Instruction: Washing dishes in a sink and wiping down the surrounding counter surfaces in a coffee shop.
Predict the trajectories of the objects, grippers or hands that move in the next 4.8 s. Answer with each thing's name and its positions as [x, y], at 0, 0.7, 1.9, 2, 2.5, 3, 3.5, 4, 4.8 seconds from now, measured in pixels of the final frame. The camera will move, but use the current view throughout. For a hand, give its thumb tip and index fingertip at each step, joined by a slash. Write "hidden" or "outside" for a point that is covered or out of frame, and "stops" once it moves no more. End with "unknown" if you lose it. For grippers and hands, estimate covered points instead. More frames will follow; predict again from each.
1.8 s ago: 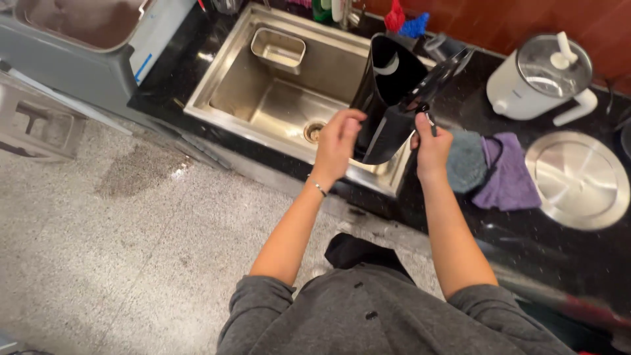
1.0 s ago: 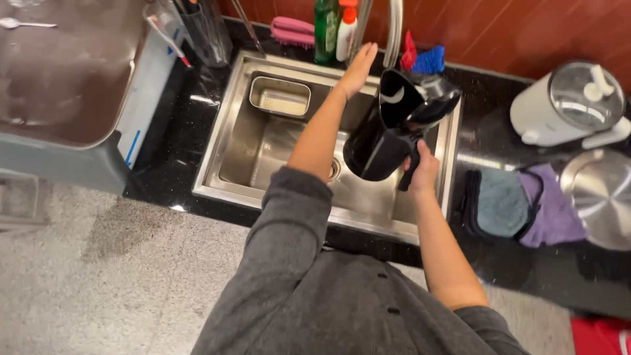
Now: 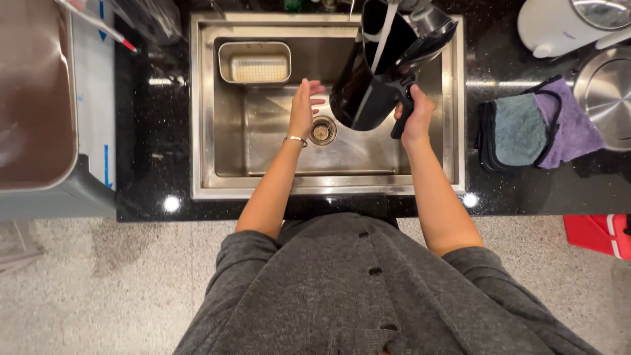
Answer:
left hand: [304, 81]/[319, 83] [312, 81]/[328, 84] [326, 84]/[335, 87] [330, 85]/[338, 86] [328, 86]/[336, 90] [325, 83]/[336, 89] [338, 77]/[341, 69] [339, 64]/[342, 51] [341, 56]/[348, 45]
right hand: [416, 85]/[403, 104] [424, 89]/[404, 104] [420, 92]/[406, 102] [420, 94]/[405, 104] [421, 94]/[406, 103] [421, 91]/[405, 102] [423, 87]/[407, 99] [425, 83]/[407, 93] [428, 77]/[412, 88]

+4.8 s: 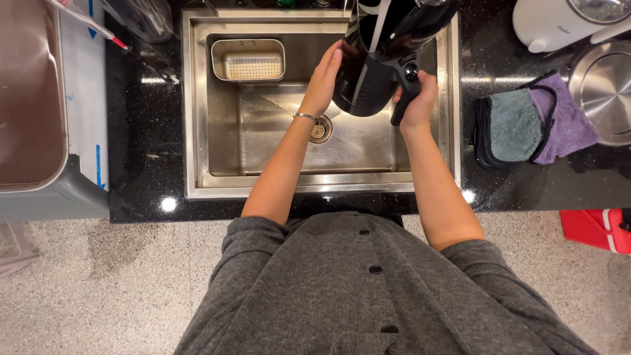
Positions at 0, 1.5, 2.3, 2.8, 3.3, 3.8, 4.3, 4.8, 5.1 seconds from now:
left hand: [336, 52]/[343, 41] [334, 50]/[347, 50] [333, 49]/[346, 51] [337, 49]/[347, 54] [337, 16]/[338, 8] [338, 7]/[343, 9] [334, 7]/[341, 12] [333, 7]/[340, 11] [348, 12]/[347, 11]

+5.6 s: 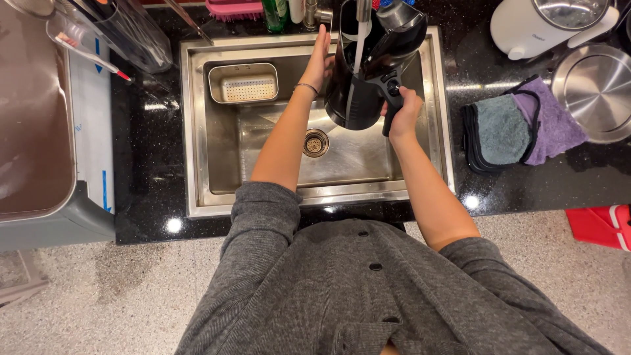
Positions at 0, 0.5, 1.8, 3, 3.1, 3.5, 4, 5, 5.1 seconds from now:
black electric kettle: [364, 73] [364, 73] [364, 72] [369, 75] [373, 78] [396, 98] [542, 151] outside outside
left hand: [321, 31]/[328, 33] [317, 29]/[324, 27] [313, 28]/[327, 24] [331, 34]/[333, 13] [359, 64]/[335, 19] [395, 81]/[349, 33] [592, 161]/[582, 115] outside outside
right hand: [406, 87]/[390, 99] [406, 87]/[390, 97] [405, 86]/[389, 98] [409, 92]/[395, 102] [412, 97]/[399, 105] [442, 125]/[428, 131] [621, 207]/[587, 208] outside outside

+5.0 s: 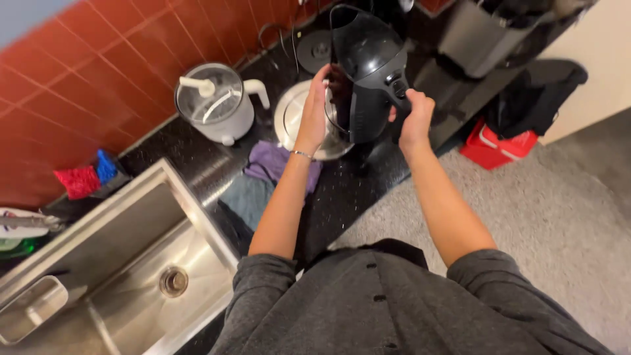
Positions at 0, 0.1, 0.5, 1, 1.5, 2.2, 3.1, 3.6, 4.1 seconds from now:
black electric kettle: [365, 77] [360, 60] [335, 16] [318, 3] [316, 8] [334, 39] stops
left hand: [318, 84]/[328, 66] [318, 66]/[328, 50] [309, 10]/[305, 0] outside [304, 3]/[295, 0] [393, 97]/[401, 94] [626, 30]/[614, 28] outside outside
right hand: [410, 92]/[400, 102] [406, 70]/[395, 81] [372, 11]/[364, 31] outside/[349, 5] outside/[349, 18] [438, 92]/[434, 98] outside/[621, 26] outside outside

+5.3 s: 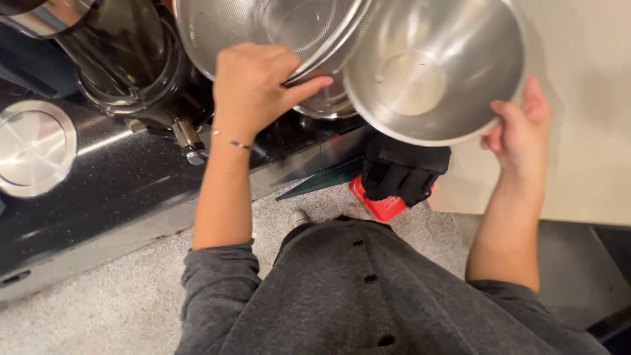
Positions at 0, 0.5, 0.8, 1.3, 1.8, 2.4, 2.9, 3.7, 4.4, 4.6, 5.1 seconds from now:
steel mixing bowl: [434, 64] [435, 100] [441, 89] [473, 77] [485, 74] [345, 194] [168, 267] [105, 179] [81, 164] stops
nested steel mesh strainers: [271, 20] [286, 35] [291, 34] [305, 33] [327, 52] [329, 78] stops
purple cloth: outside outside outside outside outside outside outside outside outside outside [17, 235]
left hand: [326, 80]/[288, 78] [329, 99]/[293, 87] [327, 94]/[298, 83] [348, 90]/[317, 86] [375, 108]/[356, 94] [285, 240]/[252, 182] [103, 310]/[86, 268] [38, 187]/[43, 178] outside/[14, 172] outside outside
right hand: [499, 105]/[508, 71] [482, 156]/[502, 123] [489, 144]/[502, 117] [522, 129]/[541, 95] [538, 125]/[554, 92] [437, 194]/[430, 148] [250, 279]/[254, 221] [159, 195]/[162, 158] [64, 220]/[87, 220] [73, 233]/[42, 247] [41, 251]/[37, 215]

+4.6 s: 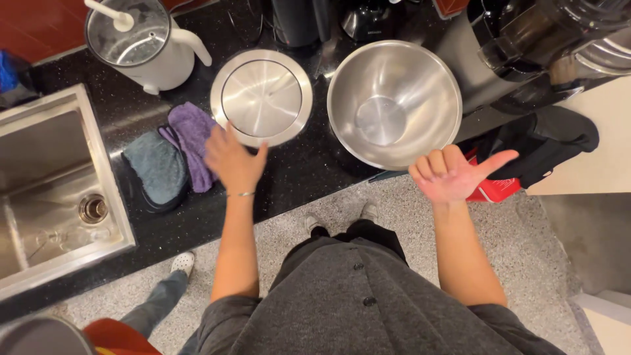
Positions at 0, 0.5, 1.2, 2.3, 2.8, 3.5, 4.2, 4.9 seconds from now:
purple cloth: [194, 143] [275, 184] [413, 198] [378, 115] [378, 115] [378, 115] hidden hidden
gray-teal cloth: [156, 169] [156, 169] [156, 169] [317, 204] [563, 157] [357, 146] hidden hidden
left hand: [265, 145]/[227, 124] [259, 177]/[265, 172] [367, 199]/[367, 175] [301, 224]/[305, 204] [315, 178]/[321, 164] [287, 239]/[279, 218] outside outside
right hand: [508, 155]/[447, 173] [469, 173]/[409, 145] [443, 205]/[449, 174] [333, 211]/[317, 196] [553, 187]/[616, 185] [317, 226]/[312, 225] outside [77, 282]/[92, 282]

